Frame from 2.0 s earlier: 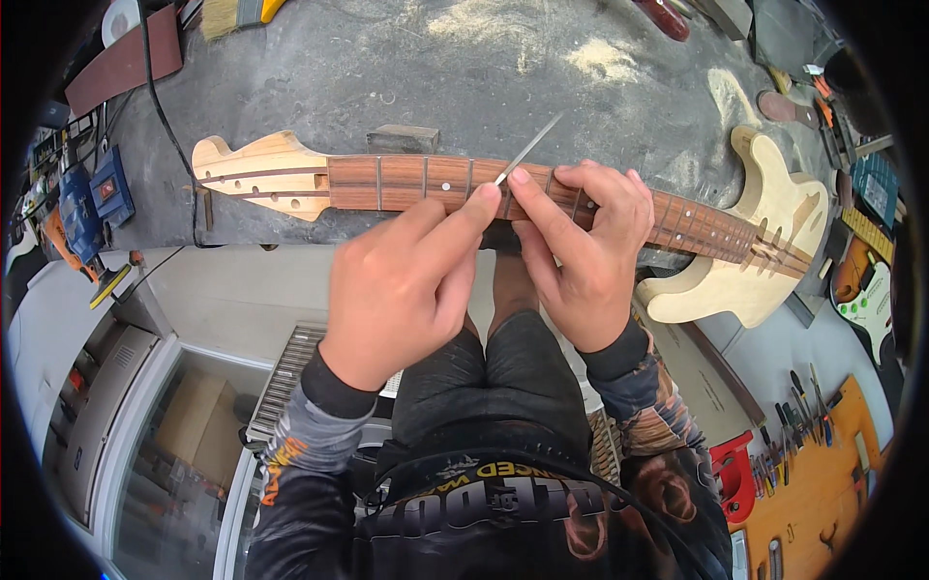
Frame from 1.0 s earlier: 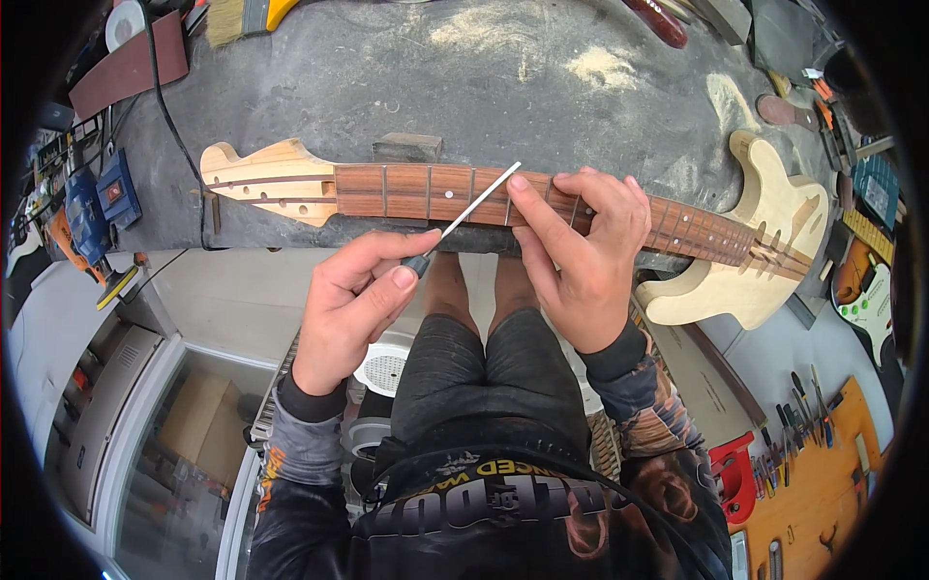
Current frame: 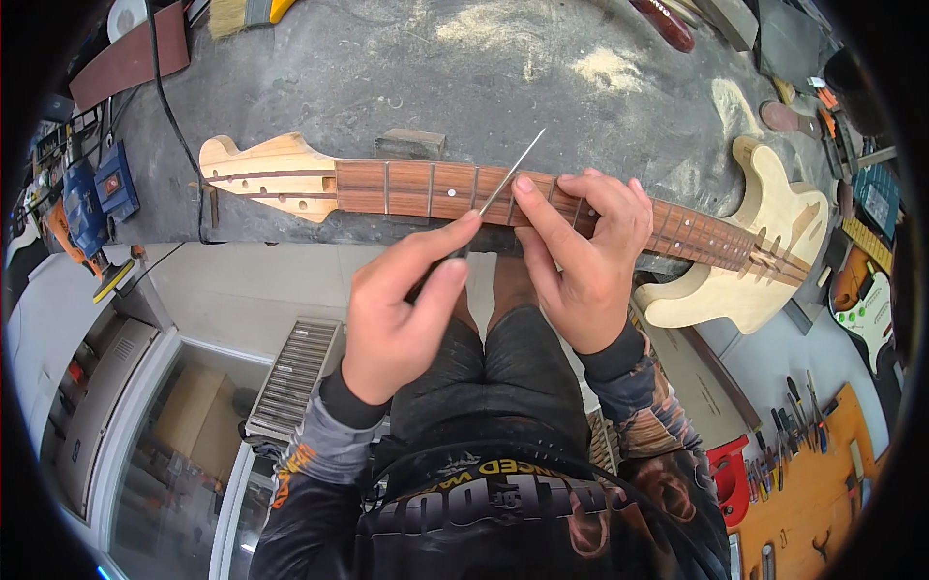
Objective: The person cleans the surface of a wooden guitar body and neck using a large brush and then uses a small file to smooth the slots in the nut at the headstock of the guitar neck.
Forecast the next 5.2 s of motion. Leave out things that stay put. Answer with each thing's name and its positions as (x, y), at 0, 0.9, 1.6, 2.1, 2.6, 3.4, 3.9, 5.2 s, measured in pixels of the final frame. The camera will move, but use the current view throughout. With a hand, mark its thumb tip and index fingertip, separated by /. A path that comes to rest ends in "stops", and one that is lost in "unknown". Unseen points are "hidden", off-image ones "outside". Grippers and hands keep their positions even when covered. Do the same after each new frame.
small metal file with dark handle: (485, 207) (464, 233) (526, 259) (575, 234) (539, 191) (536, 196) (563, 237) (538, 212)
left hand: (454, 265)/(467, 219) (434, 284)/(451, 238) (536, 295)/(531, 239) (440, 131)/(451, 109) (441, 123)/(452, 100) (428, 112)/(435, 74) (426, 111)/(430, 66) (422, 111)/(424, 60)
right hand: (534, 233)/(519, 187) (533, 232)/(520, 185) (546, 293)/(557, 221) (600, 274)/(583, 231) (571, 257)/(558, 203) (580, 266)/(561, 210) (576, 285)/(572, 235) (548, 282)/(545, 222)

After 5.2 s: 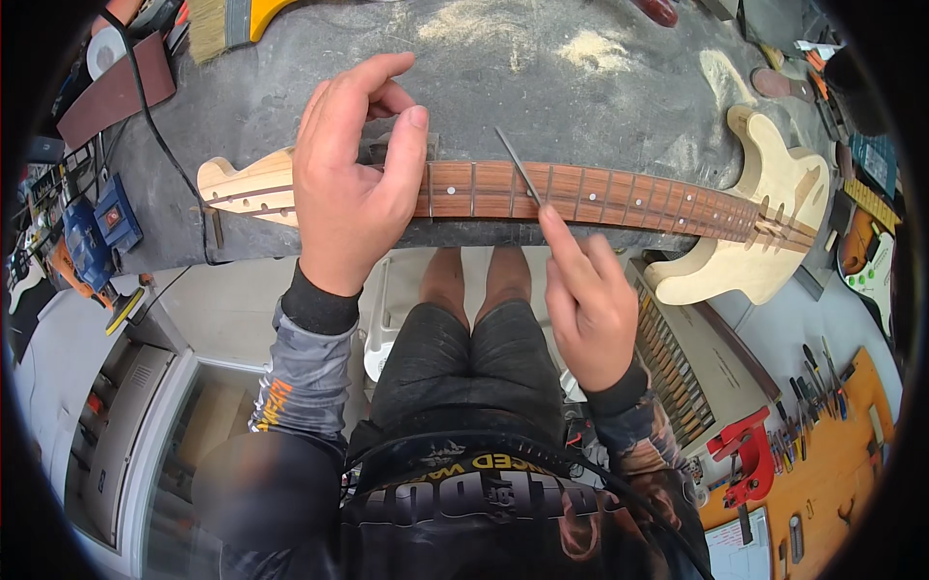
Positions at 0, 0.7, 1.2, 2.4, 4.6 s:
small metal file with dark handle: (539, 202) (534, 195) (539, 184) (599, 224) (573, 204)
left hand: (412, 114)/(407, 64) (409, 110)/(405, 60) (415, 113)/(411, 62) (465, 185)/(517, 154) unknown
right hand: (555, 270)/(546, 210) (559, 262)/(549, 204) (577, 250)/(557, 196) (620, 269)/(606, 227) (597, 265)/(582, 212)

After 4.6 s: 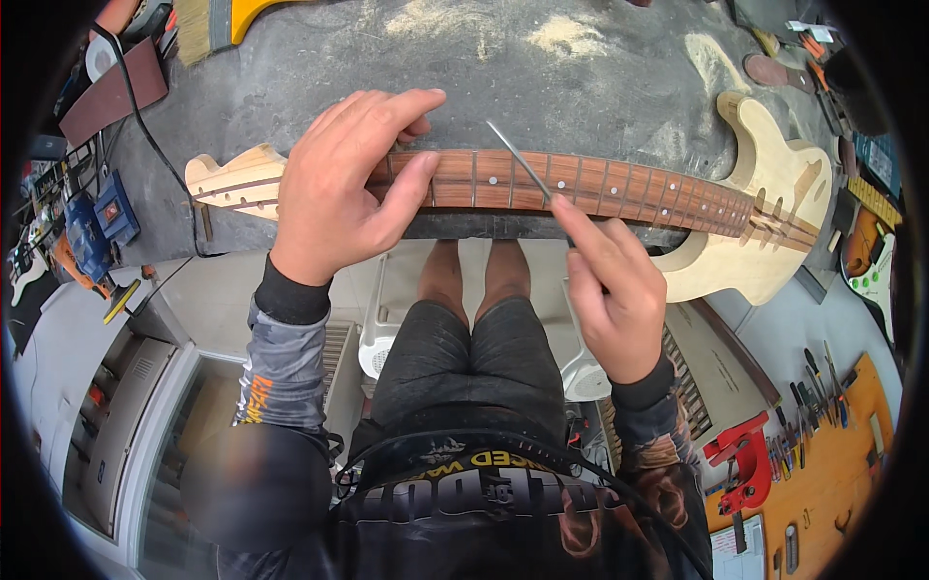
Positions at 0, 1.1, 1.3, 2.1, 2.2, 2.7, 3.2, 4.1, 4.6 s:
small metal file with dark handle: (549, 194) (554, 208) (491, 197) (456, 213) (462, 213) (483, 189) (465, 225) (499, 176) (500, 177)
right hand: (576, 258)/(556, 201) (572, 266)/(565, 210) (550, 260)/(520, 199) (539, 244)/(520, 178) (546, 231)/(518, 170) (546, 224)/(513, 170) (545, 221)/(517, 169) stops

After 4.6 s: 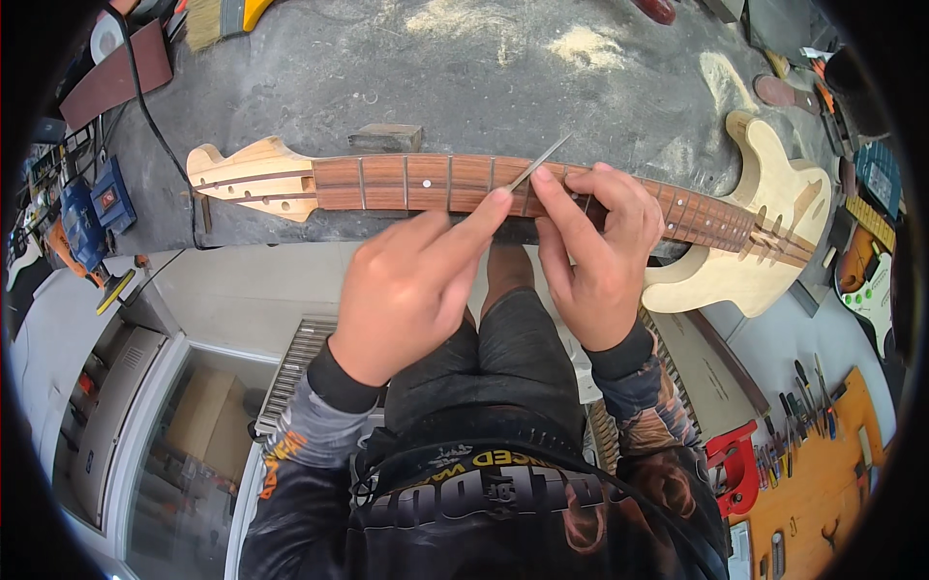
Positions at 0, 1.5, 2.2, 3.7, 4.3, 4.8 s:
small metal file with dark handle: (512, 186) (484, 196) (482, 199) (401, 188) (545, 227) (574, 211)
left hand: (465, 243)/(483, 194) (456, 252)/(471, 203) (459, 260)/(474, 208) (383, 214)/(416, 170) (555, 290)/(553, 250) (508, 223)/(522, 206)
right hand: (551, 227)/(533, 176) (554, 237)/(531, 176) (554, 236)/(531, 178) (465, 457)/(423, 460) (546, 317)/(563, 225) (587, 274)/(578, 216)

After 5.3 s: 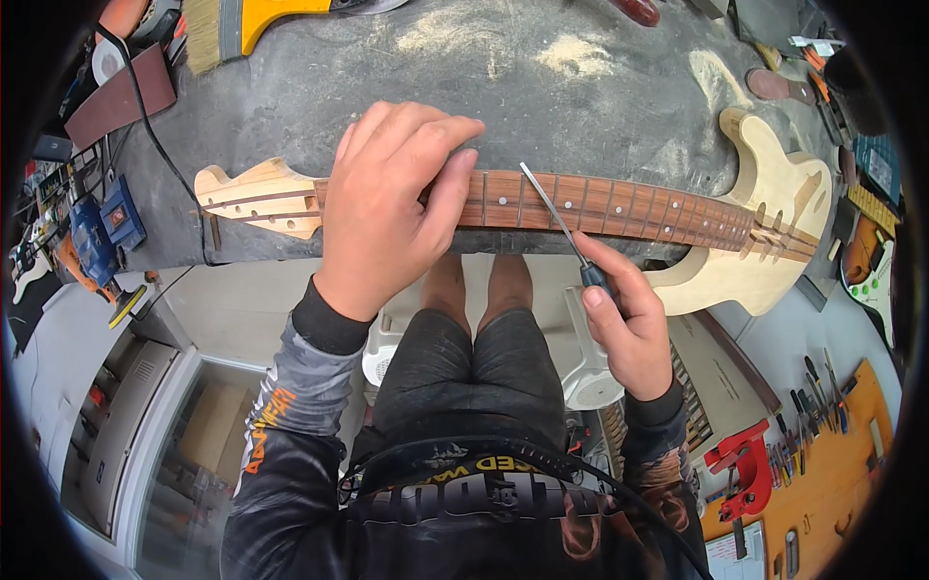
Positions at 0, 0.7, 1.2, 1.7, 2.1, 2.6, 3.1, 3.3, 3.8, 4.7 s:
small metal file with dark handle: (569, 236) (569, 234) (559, 209) (522, 189) (566, 233) (592, 225) (543, 250) (515, 236) (527, 253) (503, 251)
left hand: (459, 153)/(474, 129) (448, 139)/(453, 88) (441, 135)/(438, 76) (442, 133)/(439, 73) (436, 131)/(432, 72) (459, 156)/(479, 120) (546, 290)/(556, 267) (524, 266)/(531, 249) (523, 295)/(515, 271) (486, 302)/(487, 255)
right hand: (588, 292)/(578, 241) (586, 285)/(582, 228) (579, 279)/(565, 217) (570, 256)/(545, 197) (581, 289)/(577, 231) (603, 283)/(595, 221) (563, 293)/(550, 241) (547, 294)/(542, 241) (553, 234)/(543, 231) (579, 240)/(555, 187)

